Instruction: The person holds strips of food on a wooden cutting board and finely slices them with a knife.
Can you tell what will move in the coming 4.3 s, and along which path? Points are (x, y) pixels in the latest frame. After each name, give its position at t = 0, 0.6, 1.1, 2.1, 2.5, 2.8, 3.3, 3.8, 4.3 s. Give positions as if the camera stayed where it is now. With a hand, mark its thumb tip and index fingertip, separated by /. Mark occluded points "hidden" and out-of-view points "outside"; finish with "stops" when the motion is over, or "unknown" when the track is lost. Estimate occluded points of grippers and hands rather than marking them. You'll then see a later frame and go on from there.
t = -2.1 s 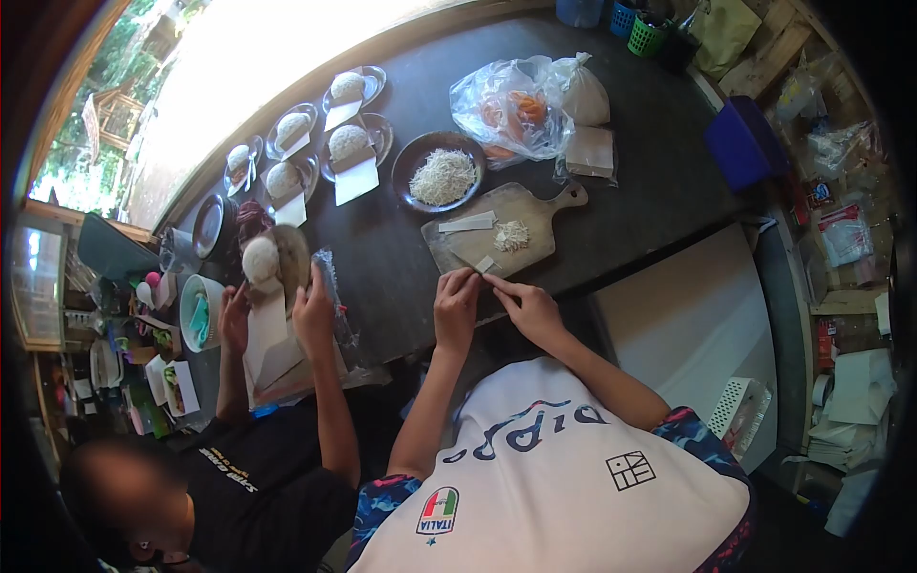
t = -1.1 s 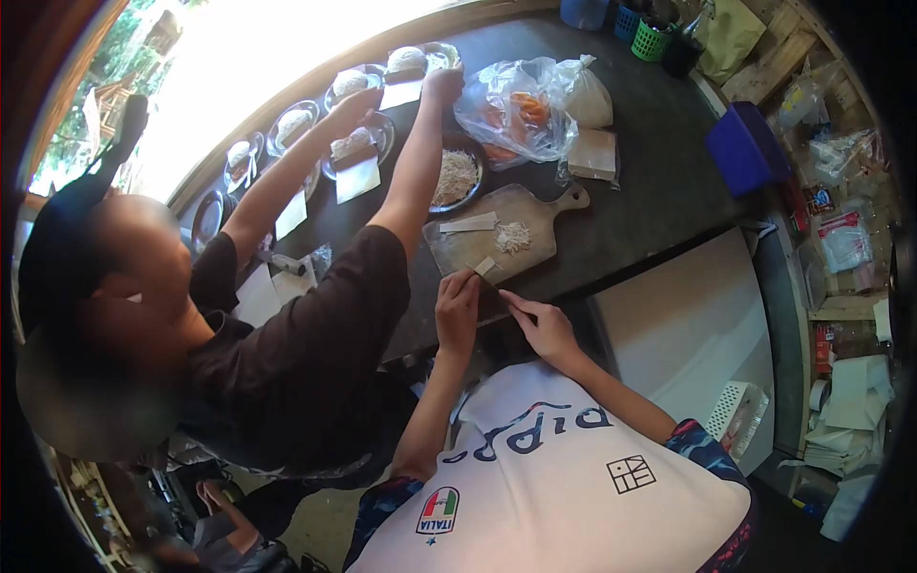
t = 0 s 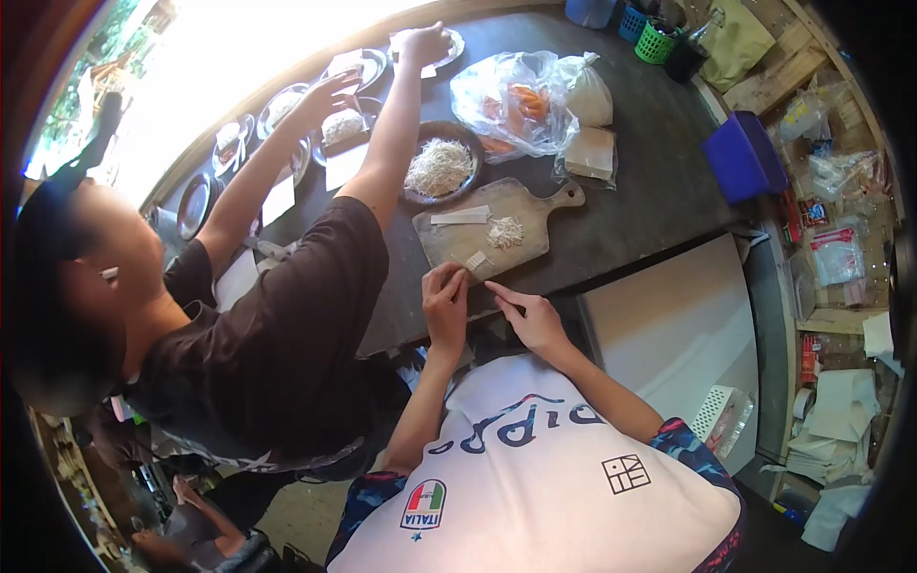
small kitchen knife: (479, 279) (479, 277) (473, 272) (476, 276) (494, 264) (514, 253) (510, 273) (501, 259) (494, 275)
long white food strip: (460, 219) (460, 219) (460, 219) (460, 219) (460, 219) (472, 216) (467, 213) (470, 256) (473, 263)
left hand: (464, 279)/(463, 271) (464, 278)/(461, 270) (462, 278)/(459, 270) (434, 285)/(428, 274) (446, 257)/(443, 245) (462, 227)/(466, 210) (459, 236)/(462, 218) (467, 280)/(470, 260) (465, 293)/(472, 265)
right hand: (496, 298)/(487, 278) (497, 299)/(489, 281) (492, 292)/(484, 275) (495, 299)/(486, 281) (510, 289)/(503, 269) (529, 283)/(525, 263) (523, 290)/(520, 311) (516, 288)/(512, 261) (519, 310)/(506, 283)

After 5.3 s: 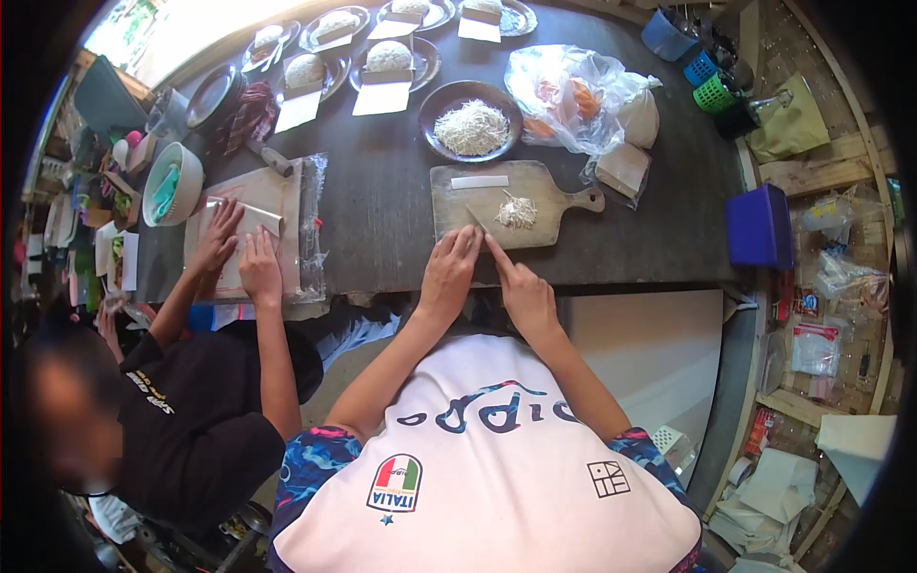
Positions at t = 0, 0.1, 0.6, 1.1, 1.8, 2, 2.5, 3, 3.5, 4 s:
small kitchen knife: (483, 229) (492, 244) (495, 248) (495, 247) (483, 230) (492, 246) (481, 231) (480, 231) (486, 243) (480, 235)
right hand: (500, 270)/(489, 235) (508, 285)/(499, 250) (514, 296)/(502, 258) (516, 294)/(502, 256) (501, 272)/(491, 236) (505, 285)/(496, 253) (495, 270)/(488, 237) (497, 272)/(489, 238) (500, 285)/(492, 251) (495, 276)/(487, 242)

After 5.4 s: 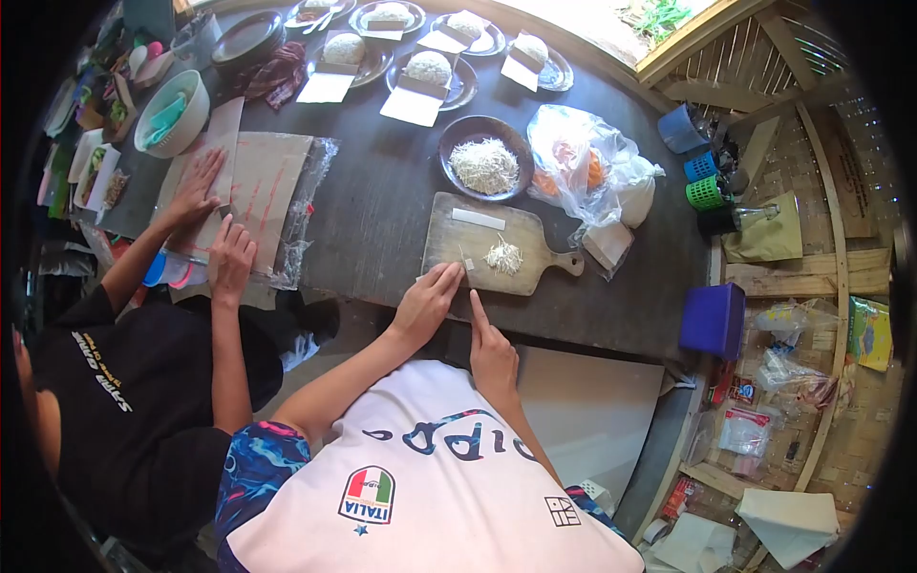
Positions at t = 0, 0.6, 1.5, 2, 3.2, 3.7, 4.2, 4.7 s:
small kitchen knife: (470, 281) (465, 265) (467, 281) (464, 270) (462, 264) (465, 279) (462, 274) (461, 268)

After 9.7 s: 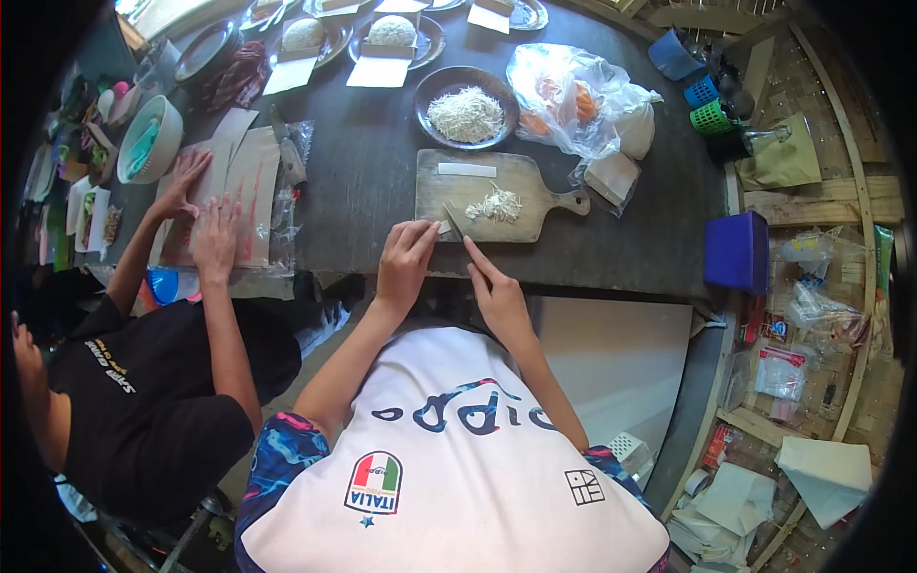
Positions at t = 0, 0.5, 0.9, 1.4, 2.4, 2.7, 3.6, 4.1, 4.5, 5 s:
small kitchen knife: (460, 231) (480, 234) (483, 247) (480, 240) (478, 238) (472, 227) (474, 237) (468, 224) (471, 229) (476, 240)
long white food strip: (443, 226) (466, 217) stops
left hand: (432, 240)/(436, 223) (457, 237)/(469, 220) (452, 241)/(470, 221) (449, 244)/(467, 220) stops
right hand: (472, 267)/(470, 237) (488, 268)/(488, 238) (493, 284)/(491, 254) (489, 275)/(486, 245) (485, 274)/(483, 244) (483, 263)/(481, 233) (484, 274)/(482, 243) (478, 263)/(476, 232) (479, 266)/(478, 235) (482, 277)/(480, 247)

